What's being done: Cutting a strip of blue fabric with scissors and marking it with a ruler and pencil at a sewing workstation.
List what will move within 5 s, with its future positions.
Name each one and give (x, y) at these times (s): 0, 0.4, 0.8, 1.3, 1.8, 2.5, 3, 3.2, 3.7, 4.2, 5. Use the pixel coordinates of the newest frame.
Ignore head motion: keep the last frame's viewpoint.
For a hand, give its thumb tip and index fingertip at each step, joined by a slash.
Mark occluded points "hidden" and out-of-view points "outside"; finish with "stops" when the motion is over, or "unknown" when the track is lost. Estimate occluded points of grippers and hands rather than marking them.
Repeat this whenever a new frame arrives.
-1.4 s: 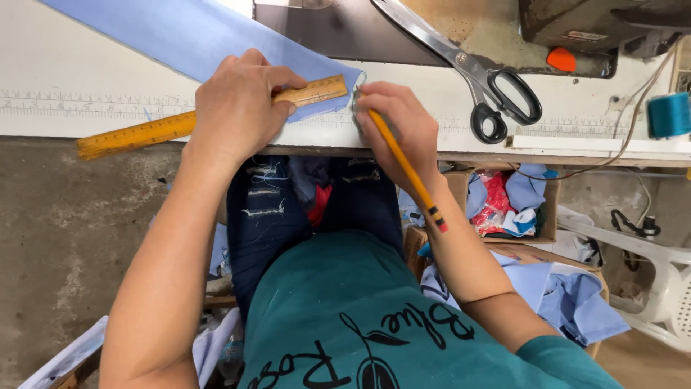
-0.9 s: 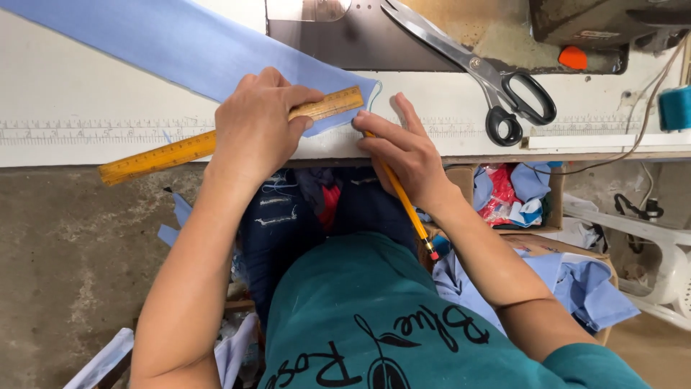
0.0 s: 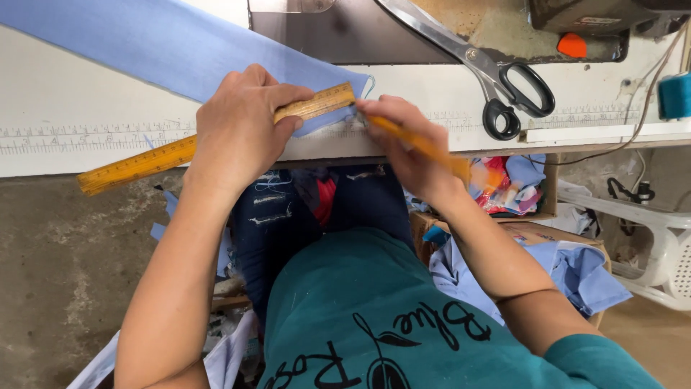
yellow wooden ruler: (218, 138) (212, 143) (210, 142) (214, 141) (216, 139) (280, 151) (320, 184) (328, 184) (332, 190) (336, 193) (320, 191)
yellow pencil with pink eraser: (412, 138) (441, 102) (434, 100) (474, 100) (393, 165) (380, 167) (386, 166) (387, 168) (389, 169) (401, 163) (400, 145)
left hand: (295, 120)/(308, 91) (294, 116)/(309, 95) (287, 115)/(310, 95) (292, 116)/(311, 95) (297, 114)/(311, 92) (303, 139)/(301, 111) (338, 145)/(329, 112) (345, 147)/(333, 112) (344, 156)/(335, 116) (340, 158)/(342, 119) (328, 156)/(336, 119)
right hand: (372, 128)/(367, 117) (352, 112)/(355, 100) (345, 113)/(349, 106) (385, 95)/(390, 86) (369, 114)/(357, 111) (370, 118)/(352, 118) (374, 122)/(358, 119) (373, 124)/(360, 120) (376, 124)/(364, 119) (394, 114)/(377, 106) (415, 101)/(385, 86)

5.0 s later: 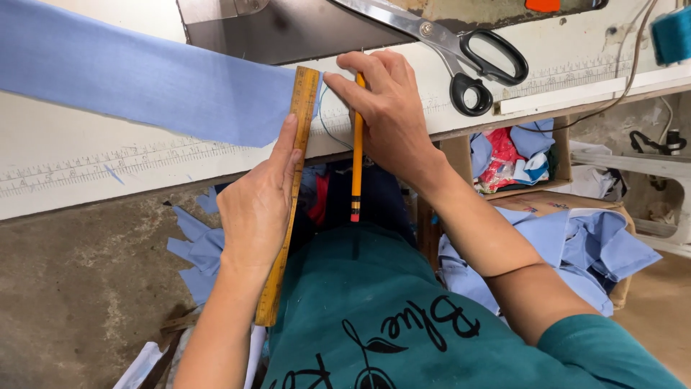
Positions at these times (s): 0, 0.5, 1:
yellow pencil with pink eraser: (358, 138) (359, 137) (431, 117)
right hand: (367, 89)/(330, 79) (365, 87)/(329, 78) (377, 74)/(362, 53)

